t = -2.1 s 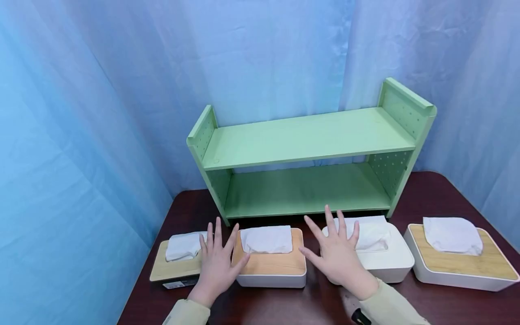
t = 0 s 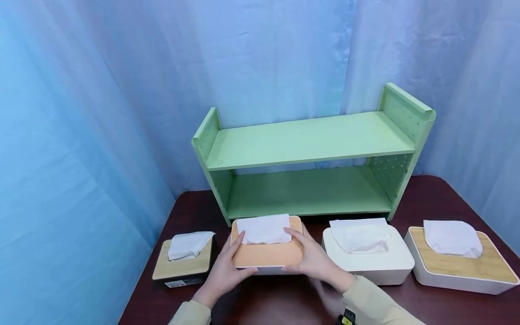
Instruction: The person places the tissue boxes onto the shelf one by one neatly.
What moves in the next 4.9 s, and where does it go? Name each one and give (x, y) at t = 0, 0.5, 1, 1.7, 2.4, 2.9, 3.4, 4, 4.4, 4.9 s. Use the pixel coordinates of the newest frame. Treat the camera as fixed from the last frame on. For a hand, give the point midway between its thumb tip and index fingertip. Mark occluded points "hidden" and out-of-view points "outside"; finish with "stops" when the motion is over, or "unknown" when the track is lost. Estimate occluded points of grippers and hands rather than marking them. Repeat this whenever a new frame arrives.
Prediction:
white tissue box with orange-brown wooden lid: (267, 245) (273, 217) (273, 213) (271, 201) (271, 200) (268, 192) (265, 186) stops
left hand: (257, 245) (262, 219) (262, 214) (259, 201) (268, 228) unknown
right hand: (287, 246) (292, 218) (292, 212) (295, 197) (294, 227) (288, 219) (284, 207) (292, 205) (314, 207) (362, 219)

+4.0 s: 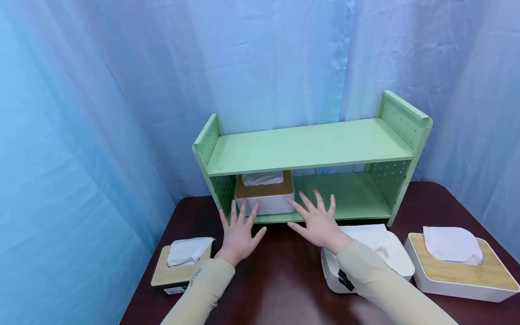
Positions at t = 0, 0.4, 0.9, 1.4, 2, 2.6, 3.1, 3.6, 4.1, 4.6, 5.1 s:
all-white rounded tissue box: (369, 258) (369, 258) (369, 258) (369, 258) (366, 258) (357, 260) (350, 237) (343, 224) (341, 213) (338, 205) (339, 201)
right hand: (292, 210) (313, 212) (361, 224) (380, 243) (381, 259) (374, 262) (367, 242) (359, 230) (362, 216) (360, 204) (364, 205)

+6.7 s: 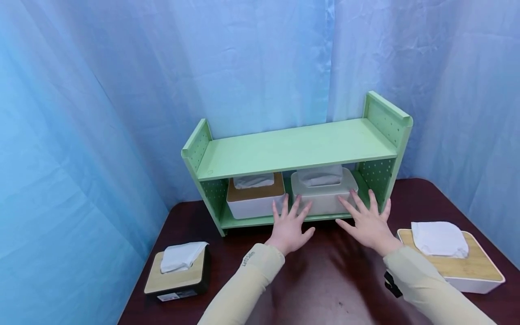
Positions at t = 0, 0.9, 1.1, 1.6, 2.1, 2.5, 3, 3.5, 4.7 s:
black tissue box with light wooden lid: (178, 271) (178, 271) (178, 271) (178, 271) (178, 271) (181, 270) (185, 270) (204, 268) (249, 258)
left hand: (317, 213) (299, 223) (289, 229) (242, 248) (180, 264) (177, 273) (182, 273) (201, 271) (246, 264)
right hand: (340, 207) (335, 219) (329, 225) (319, 240) (305, 247) (288, 246) (264, 254) (252, 267) (266, 261)

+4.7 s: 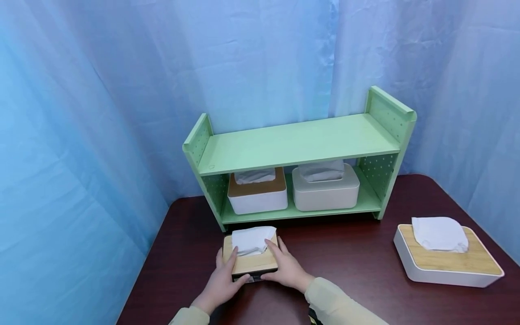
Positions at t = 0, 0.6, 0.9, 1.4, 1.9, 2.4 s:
black tissue box with light wooden lid: (251, 254) (266, 253) (268, 253) (270, 243) (261, 205) (263, 171)
left hand: (248, 260) (257, 259) (259, 260) (259, 251) (246, 219) (247, 185)
right hand: (267, 256) (282, 256) (285, 256) (288, 248) (286, 214) (286, 181)

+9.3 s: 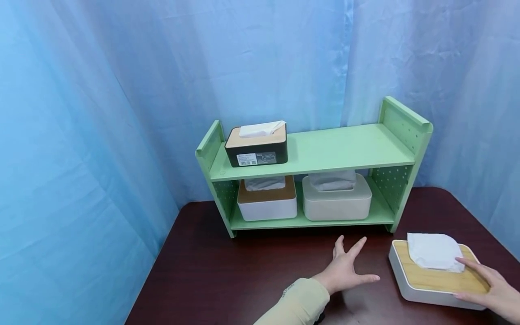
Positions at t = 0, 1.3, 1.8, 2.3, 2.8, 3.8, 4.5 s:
white tissue box with yellow bamboo lid: hidden (365, 265) (353, 265) (348, 264) (340, 266) (342, 235) (346, 164)
left hand: (375, 255) (356, 269) (342, 270) (334, 270) (324, 272) (322, 244) (323, 180)

